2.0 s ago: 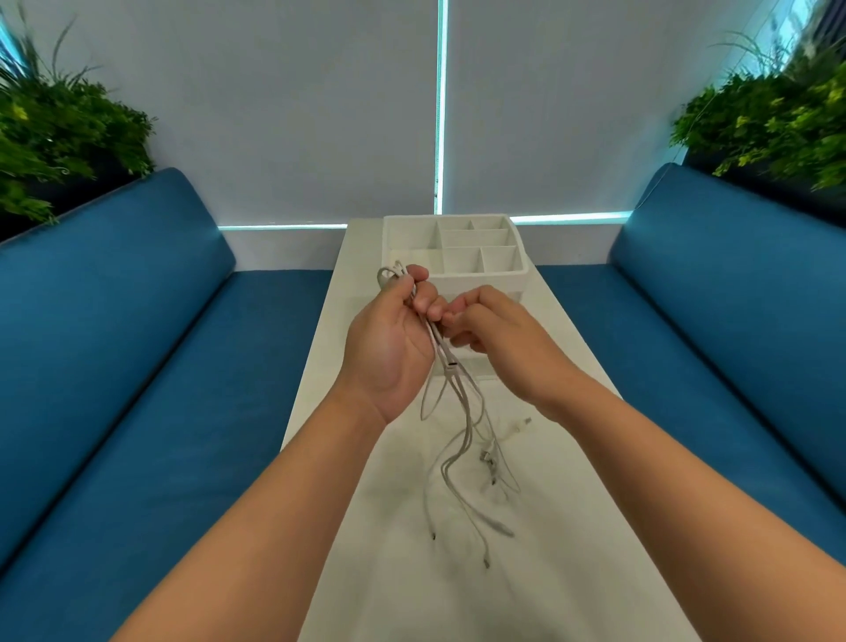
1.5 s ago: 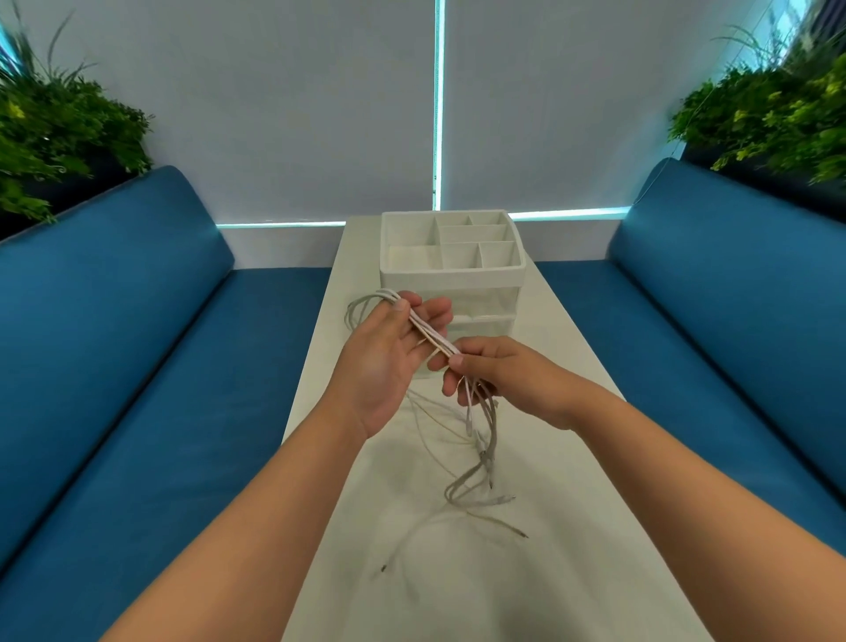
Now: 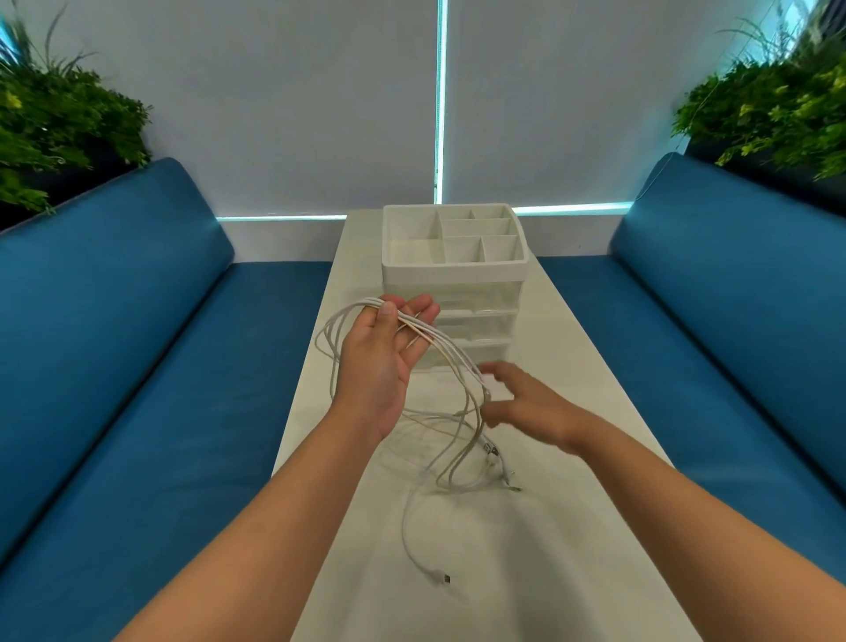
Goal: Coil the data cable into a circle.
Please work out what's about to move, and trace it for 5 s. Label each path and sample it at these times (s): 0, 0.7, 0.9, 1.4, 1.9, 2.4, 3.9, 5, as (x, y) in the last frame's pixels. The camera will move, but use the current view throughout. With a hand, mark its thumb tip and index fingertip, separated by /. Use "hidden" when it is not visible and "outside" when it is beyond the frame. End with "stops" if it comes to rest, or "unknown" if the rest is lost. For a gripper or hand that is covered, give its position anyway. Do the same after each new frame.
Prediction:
bunch of white data cables: (426, 331) (455, 289) (462, 276) (476, 243) (469, 252) (466, 278) (516, 403) (526, 413)
left hand: (389, 304)/(409, 300) (435, 285)/(462, 293) (455, 282)/(451, 294) (454, 257)/(446, 301) (420, 250)/(430, 285) (466, 242)/(466, 281) (438, 392)/(444, 404) (445, 405)/(448, 381)
right hand: (475, 415)/(468, 369) (465, 288)/(469, 318) (479, 277)/(482, 307) (498, 238)/(492, 268) (507, 273)/(501, 300) (453, 268)/(449, 266) (580, 396)/(572, 416) (592, 416)/(594, 446)

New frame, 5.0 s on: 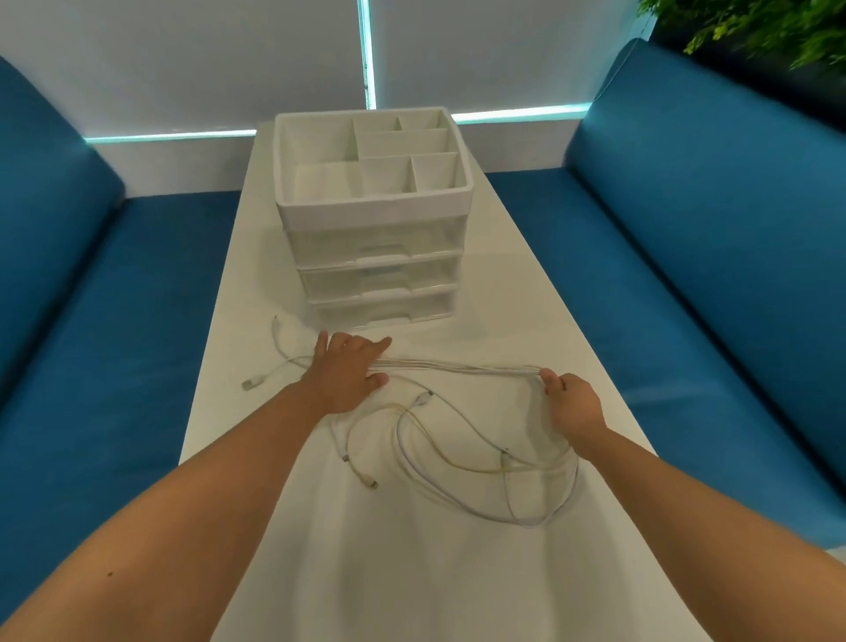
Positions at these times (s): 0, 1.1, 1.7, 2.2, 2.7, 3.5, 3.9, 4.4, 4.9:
bunch of white data cables: (476, 369) (491, 409) (507, 406) (510, 397) (517, 391) (514, 385) (510, 380) (515, 386) (517, 383)
left hand: (384, 370)/(387, 339) (508, 461)/(506, 471) (498, 471)/(485, 476) (497, 476)/(456, 493) (422, 476)/(389, 482) (411, 477)/(409, 474) (374, 472)/(369, 463) (380, 433)/(385, 444) (357, 479)/(340, 493)
right hand: (547, 367)/(549, 398) (511, 463)/(488, 425) (529, 451)/(554, 467) (496, 487)/(529, 477) (533, 453)/(575, 462) (526, 448)/(544, 456) (526, 447)/(543, 456) (528, 438)/(548, 450) (536, 449)/(556, 458)

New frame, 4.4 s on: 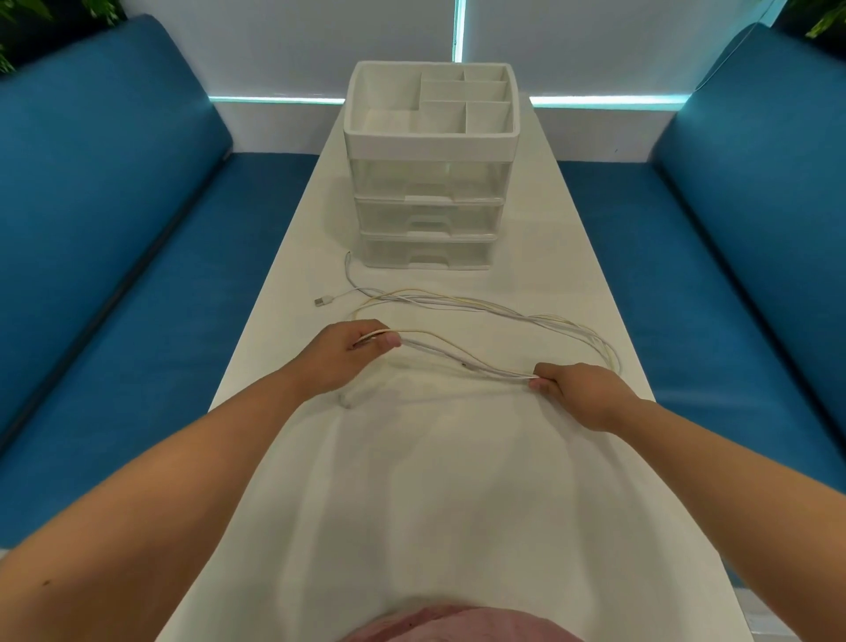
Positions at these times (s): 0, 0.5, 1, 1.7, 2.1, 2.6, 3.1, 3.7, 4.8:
left hand: (396, 332)/(400, 346) (372, 375)/(358, 387) (359, 361)/(351, 376) (355, 367)/(325, 383) (346, 383)/(328, 392) (349, 356)/(334, 373) (339, 378)/(314, 395) (341, 378)/(314, 392) (343, 382)/(312, 357)
right hand: (533, 376)/(551, 392) (539, 387)/(557, 400) (536, 387)/(555, 401) (524, 389)/(549, 415) (522, 391)/(553, 414) (524, 394)/(553, 417) (526, 390)/(547, 419) (518, 395)/(536, 413) (517, 397)/(546, 420)

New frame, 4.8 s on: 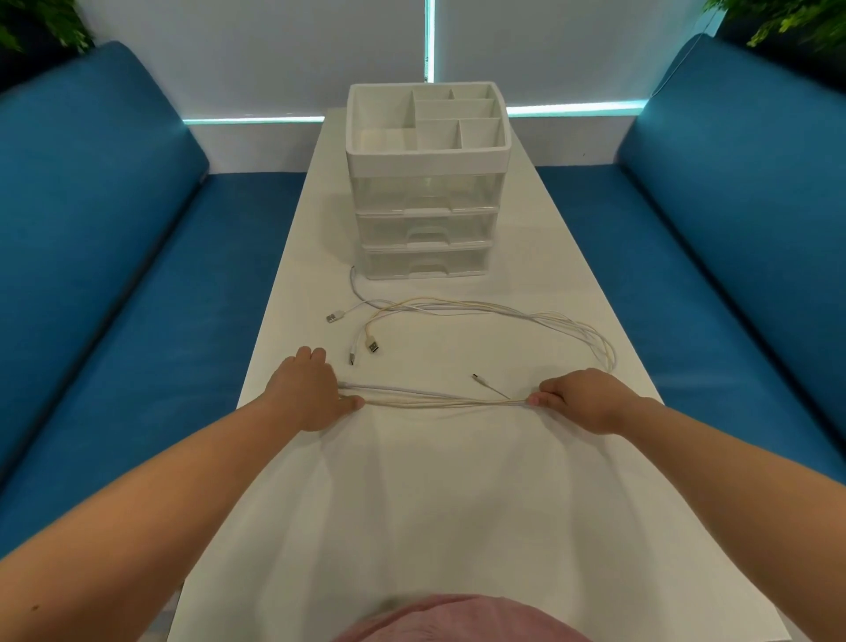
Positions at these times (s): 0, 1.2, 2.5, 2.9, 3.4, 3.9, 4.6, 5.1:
left hand: (361, 392)/(326, 371) (466, 394)/(462, 394) (411, 400)/(382, 400) (397, 407)/(353, 411) (367, 392)/(338, 407) (354, 390)/(360, 397) (411, 326)/(407, 322) (411, 303)/(408, 293)
right hand: (530, 393)/(558, 412) (517, 381)/(537, 391) (524, 385)/(541, 394) (525, 387)/(541, 398) (521, 390)/(539, 401) (526, 391)/(546, 407) (527, 389)/(536, 399) (525, 385)/(535, 396)

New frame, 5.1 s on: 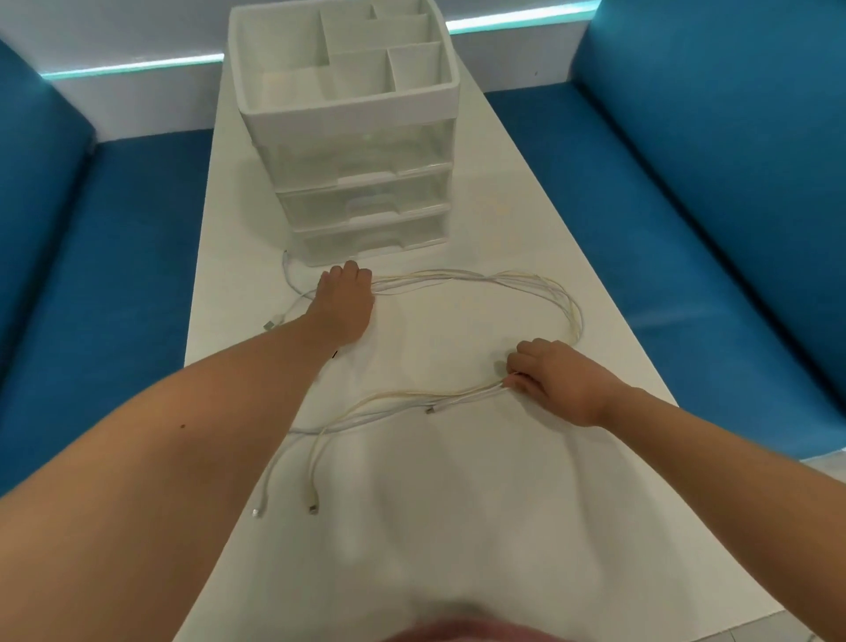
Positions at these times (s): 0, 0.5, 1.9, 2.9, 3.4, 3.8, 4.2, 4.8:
bunch of white data cables: (496, 279) (502, 270) (589, 321) (589, 340) (585, 332) (574, 334) (400, 179) (390, 186)
left hand: (365, 291)/(360, 277) (366, 280)/(370, 278) (374, 255)/(385, 268) (348, 242)/(326, 280) (361, 302)/(359, 294) (373, 224)/(354, 270) (315, 176)/(332, 219) (265, 165)/(328, 199)
right hand: (508, 374)/(519, 382) (507, 377)/(511, 380) (411, 249)/(421, 258) (395, 247)/(418, 271) (376, 247)/(402, 269) (386, 211)/(441, 229) (432, 189)/(460, 204) (445, 203)/(446, 208)

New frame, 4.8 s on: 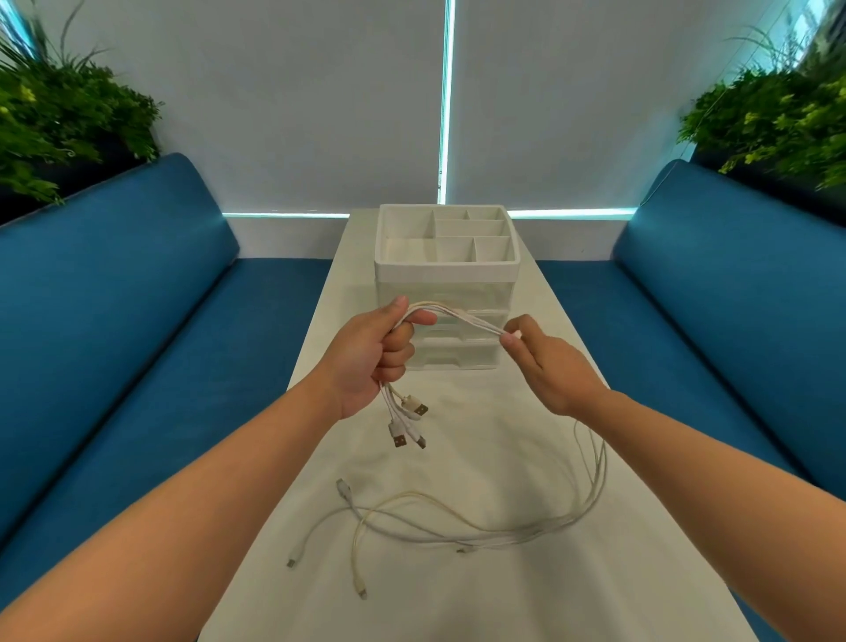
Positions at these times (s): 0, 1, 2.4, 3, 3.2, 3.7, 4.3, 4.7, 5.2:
bunch of white data cables: (469, 319) (432, 393) (429, 318) (408, 354) (410, 366) (425, 373) (437, 358) (441, 341) (416, 329)
left hand: (402, 298)/(433, 321) (435, 337)/(447, 358) (385, 265)/(425, 286) (376, 282)/(411, 292) (394, 292)/(414, 301) (452, 336)/(479, 363) (430, 313)/(424, 362) (416, 288)/(431, 327) (372, 277)/(407, 305)
right hand: (504, 335)/(503, 339) (438, 391)/(430, 385) (460, 330)/(460, 356) (441, 391)/(428, 375) (440, 384)/(431, 372) (422, 348)/(448, 335) (446, 303)/(461, 326) (453, 292)/(450, 314) (444, 323)/(435, 333)

